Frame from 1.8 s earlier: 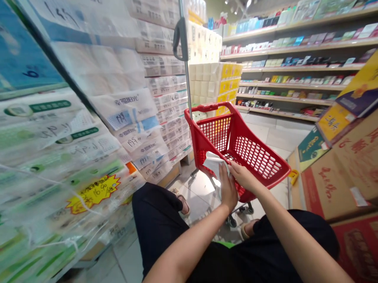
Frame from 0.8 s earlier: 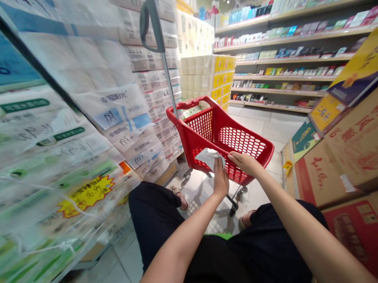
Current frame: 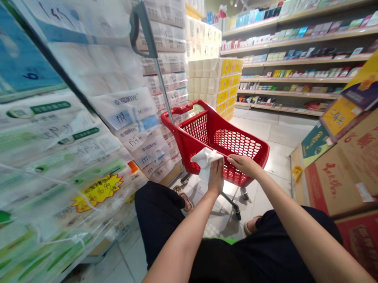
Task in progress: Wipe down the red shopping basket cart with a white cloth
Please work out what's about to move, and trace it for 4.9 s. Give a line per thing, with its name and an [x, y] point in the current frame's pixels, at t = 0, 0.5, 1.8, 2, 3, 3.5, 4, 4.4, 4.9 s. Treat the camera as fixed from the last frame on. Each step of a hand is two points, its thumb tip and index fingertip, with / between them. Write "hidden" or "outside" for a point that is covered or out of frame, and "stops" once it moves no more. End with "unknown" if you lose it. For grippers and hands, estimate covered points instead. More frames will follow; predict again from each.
red shopping basket cart: [214, 146] [216, 145] [221, 145] stops
white cloth: [207, 160] [214, 164] [208, 157] [220, 163] [220, 163] [200, 155] [212, 166] [220, 166] [205, 156]
left hand: [221, 172]/[222, 158] [217, 171]/[218, 161] [218, 166]/[218, 152] [224, 174]/[229, 161] [229, 174]/[234, 162] [207, 164]/[207, 151] [215, 175]/[217, 163] [228, 176]/[229, 163] [211, 166]/[211, 152]

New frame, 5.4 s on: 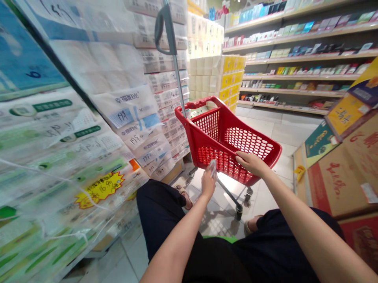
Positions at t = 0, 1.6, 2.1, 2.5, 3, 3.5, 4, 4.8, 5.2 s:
white cloth: [212, 168] [236, 174] [216, 150] [224, 160] [202, 147] [222, 162] [213, 150] [195, 131] [206, 145]
left hand: [212, 175]/[215, 163] [242, 189]/[241, 171] [214, 158]/[212, 142] [231, 173]/[236, 159] [208, 157]/[216, 146] [230, 179]/[244, 173] [217, 161]/[227, 156] [194, 140]/[192, 126] [210, 153]/[212, 141]

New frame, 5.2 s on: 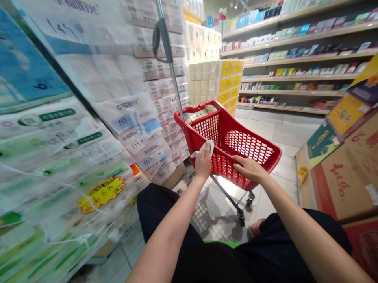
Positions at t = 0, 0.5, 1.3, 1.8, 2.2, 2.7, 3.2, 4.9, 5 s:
white cloth: [204, 149] [209, 155] [192, 136] [222, 159] [224, 159] [218, 160] [221, 159] hidden [230, 168]
left hand: [208, 157]/[210, 144] [216, 166]/[228, 160] [189, 143]/[195, 134] [224, 169]/[229, 160] [219, 167]/[227, 159] [223, 169]/[227, 159] [220, 169]/[223, 158] unknown

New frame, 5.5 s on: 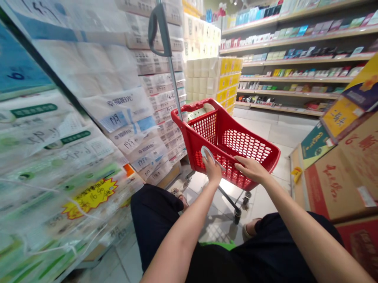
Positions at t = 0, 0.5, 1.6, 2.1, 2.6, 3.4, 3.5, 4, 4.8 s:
white cloth: [207, 154] [213, 163] [220, 173] [219, 157] [232, 177] [247, 183] [243, 187] [227, 167] [217, 164]
left hand: [214, 161]/[205, 150] [228, 171]/[224, 158] [229, 176]/[230, 169] [223, 166]/[225, 157] [242, 193]/[248, 185] [246, 187]/[251, 181] [240, 190]/[246, 185] [225, 167]/[226, 160] [219, 166]/[218, 159]

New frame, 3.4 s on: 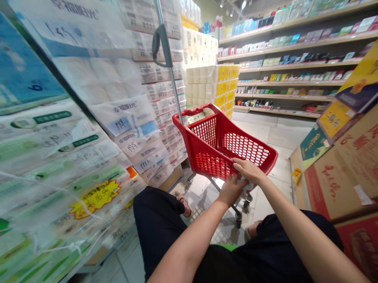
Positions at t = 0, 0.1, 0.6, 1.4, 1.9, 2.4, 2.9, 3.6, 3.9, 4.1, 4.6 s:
white cloth: [245, 183] [242, 188] [225, 167] [216, 165] [205, 160] [201, 170] [201, 168] [217, 153] [225, 166] [225, 167] [215, 161]
left hand: [244, 187]/[248, 181] [238, 190]/[244, 185] [223, 168]/[224, 161] [218, 167]/[216, 161] [204, 158]/[202, 154] [198, 165]/[197, 160] [198, 164]/[197, 160] [225, 156]/[226, 149] [214, 145]/[218, 140] [212, 150]/[212, 150] [212, 147]/[215, 150]
right hand: [234, 164]/[231, 166] [234, 165]/[231, 165] [231, 167]/[228, 166] [231, 169]/[228, 169] [231, 169]/[228, 168] [230, 170]/[229, 169] [230, 170]/[229, 169] [234, 162]/[228, 152] [230, 163]/[229, 152] [232, 161]/[229, 153] [216, 156]/[218, 156]

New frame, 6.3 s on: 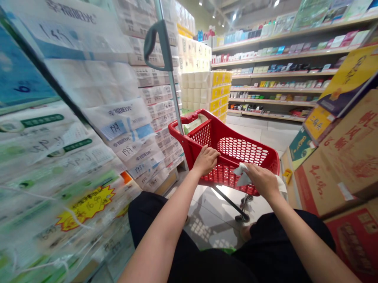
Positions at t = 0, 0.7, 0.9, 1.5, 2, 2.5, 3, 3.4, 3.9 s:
red shopping basket cart: [221, 154] [221, 154] [219, 155] [218, 155] [216, 154] [216, 153] [215, 152] [213, 150] [212, 150]
white cloth: [251, 175] [240, 172] [232, 178] [267, 178] [249, 179] [249, 183] [239, 182] [251, 182] [238, 175]
left hand: [217, 158]/[221, 157] [217, 161]/[216, 159] [210, 159]/[211, 158] [215, 159]/[209, 158] [223, 161]/[219, 158] [240, 170]/[242, 165] [239, 170]/[241, 165] [238, 168]/[234, 171] [237, 167]/[232, 166]
right hand: [247, 172]/[245, 166] [230, 168]/[228, 162] [239, 178]/[233, 167] [269, 173]/[264, 167] [251, 183]/[246, 170] [256, 184]/[252, 175] [241, 177]/[239, 172] [257, 181]/[252, 175] [237, 169]/[239, 170]

